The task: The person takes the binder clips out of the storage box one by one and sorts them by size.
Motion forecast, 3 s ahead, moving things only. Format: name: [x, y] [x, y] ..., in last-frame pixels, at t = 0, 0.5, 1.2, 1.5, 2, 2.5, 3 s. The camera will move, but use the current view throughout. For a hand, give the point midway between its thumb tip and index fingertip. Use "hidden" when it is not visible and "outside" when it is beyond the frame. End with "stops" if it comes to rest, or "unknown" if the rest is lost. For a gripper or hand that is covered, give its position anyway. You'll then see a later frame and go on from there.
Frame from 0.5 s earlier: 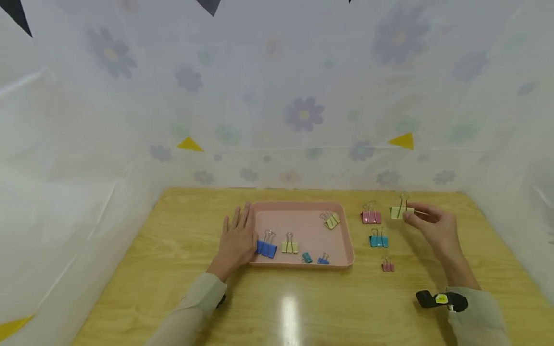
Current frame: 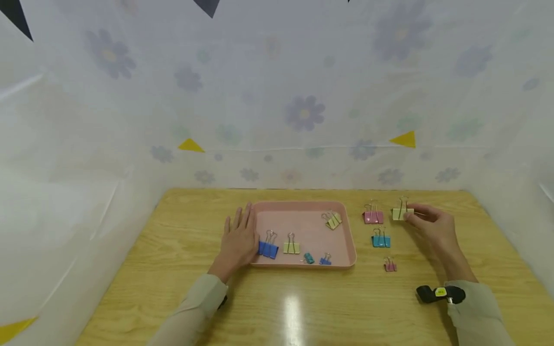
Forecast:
right hand: [410, 212] [410, 214] [410, 212] [411, 213] [410, 213] [416, 205] [405, 200]

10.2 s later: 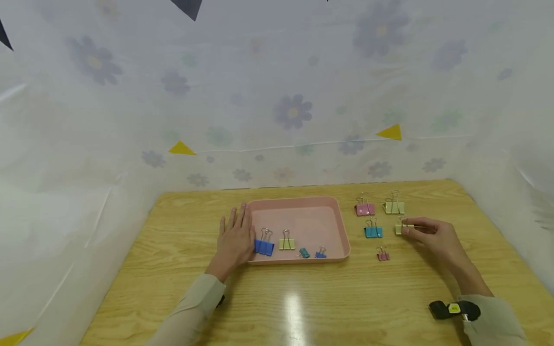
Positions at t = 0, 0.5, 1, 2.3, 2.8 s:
right hand: [407, 226] [405, 228] [406, 230] [402, 216] [384, 221]

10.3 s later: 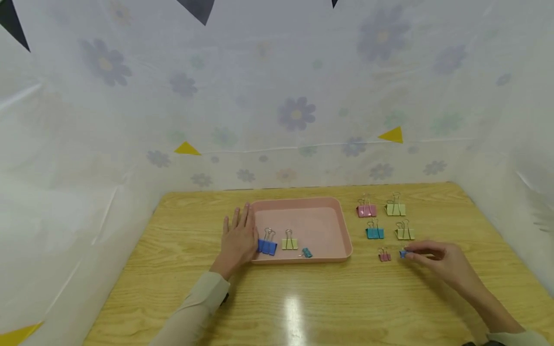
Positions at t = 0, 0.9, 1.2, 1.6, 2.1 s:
small blue binder clip: [403, 253] [411, 257] stops
right hand: [410, 252] [416, 256] [416, 256] [417, 255] [426, 243]

